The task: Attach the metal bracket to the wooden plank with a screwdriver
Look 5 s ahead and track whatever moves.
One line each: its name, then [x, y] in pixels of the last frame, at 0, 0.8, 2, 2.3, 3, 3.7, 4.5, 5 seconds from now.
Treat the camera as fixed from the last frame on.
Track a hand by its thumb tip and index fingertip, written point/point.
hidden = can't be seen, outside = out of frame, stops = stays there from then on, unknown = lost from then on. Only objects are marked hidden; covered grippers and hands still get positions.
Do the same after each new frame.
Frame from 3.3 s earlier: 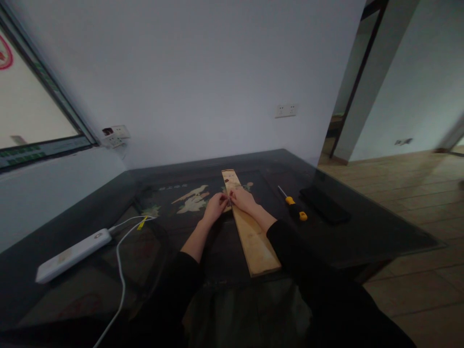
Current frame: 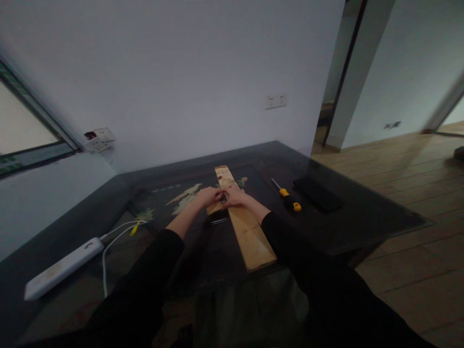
left hand: [222, 195]/[222, 195] [220, 192]/[218, 196] [182, 208]/[180, 206] [210, 202]/[210, 202] [223, 201]/[222, 200] [223, 200]/[222, 203] stops

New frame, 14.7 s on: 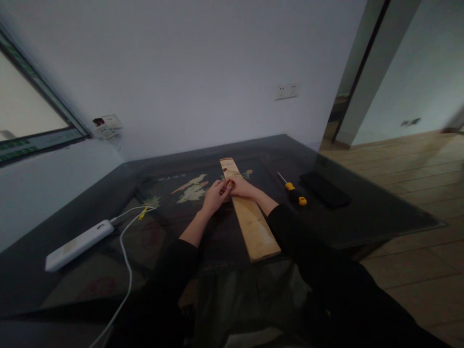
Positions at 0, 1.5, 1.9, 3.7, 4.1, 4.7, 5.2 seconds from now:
right hand: [228, 193]/[226, 187] [232, 178]/[234, 180] [233, 178]/[235, 178] unknown

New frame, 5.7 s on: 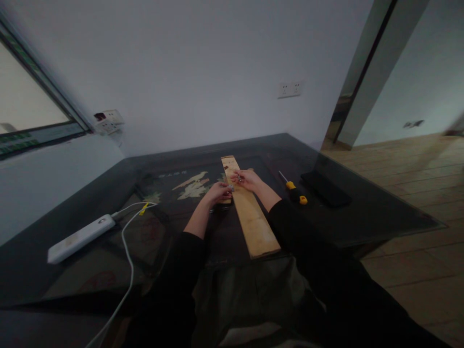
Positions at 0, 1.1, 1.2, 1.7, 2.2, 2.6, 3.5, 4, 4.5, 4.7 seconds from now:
small metal bracket: [231, 189] [229, 191] [229, 191] [230, 191] [229, 191] [229, 191] [194, 198] [193, 204] stops
left hand: [233, 190]/[230, 188] [232, 188]/[231, 187] [232, 188]/[230, 187] [232, 189]/[230, 187] [231, 188]/[230, 187] [233, 186]/[229, 186] [195, 196]/[194, 195] [194, 203]/[193, 200] [230, 203]/[228, 189] [231, 203]/[229, 190]
right hand: [235, 173]/[234, 172] [230, 188]/[231, 187] [230, 188]/[231, 187] [231, 187]/[231, 187] [231, 186]/[230, 187] [231, 184]/[231, 185] [237, 175]/[236, 176] [235, 178]/[233, 178] [242, 177]/[237, 174] [246, 175]/[240, 173]

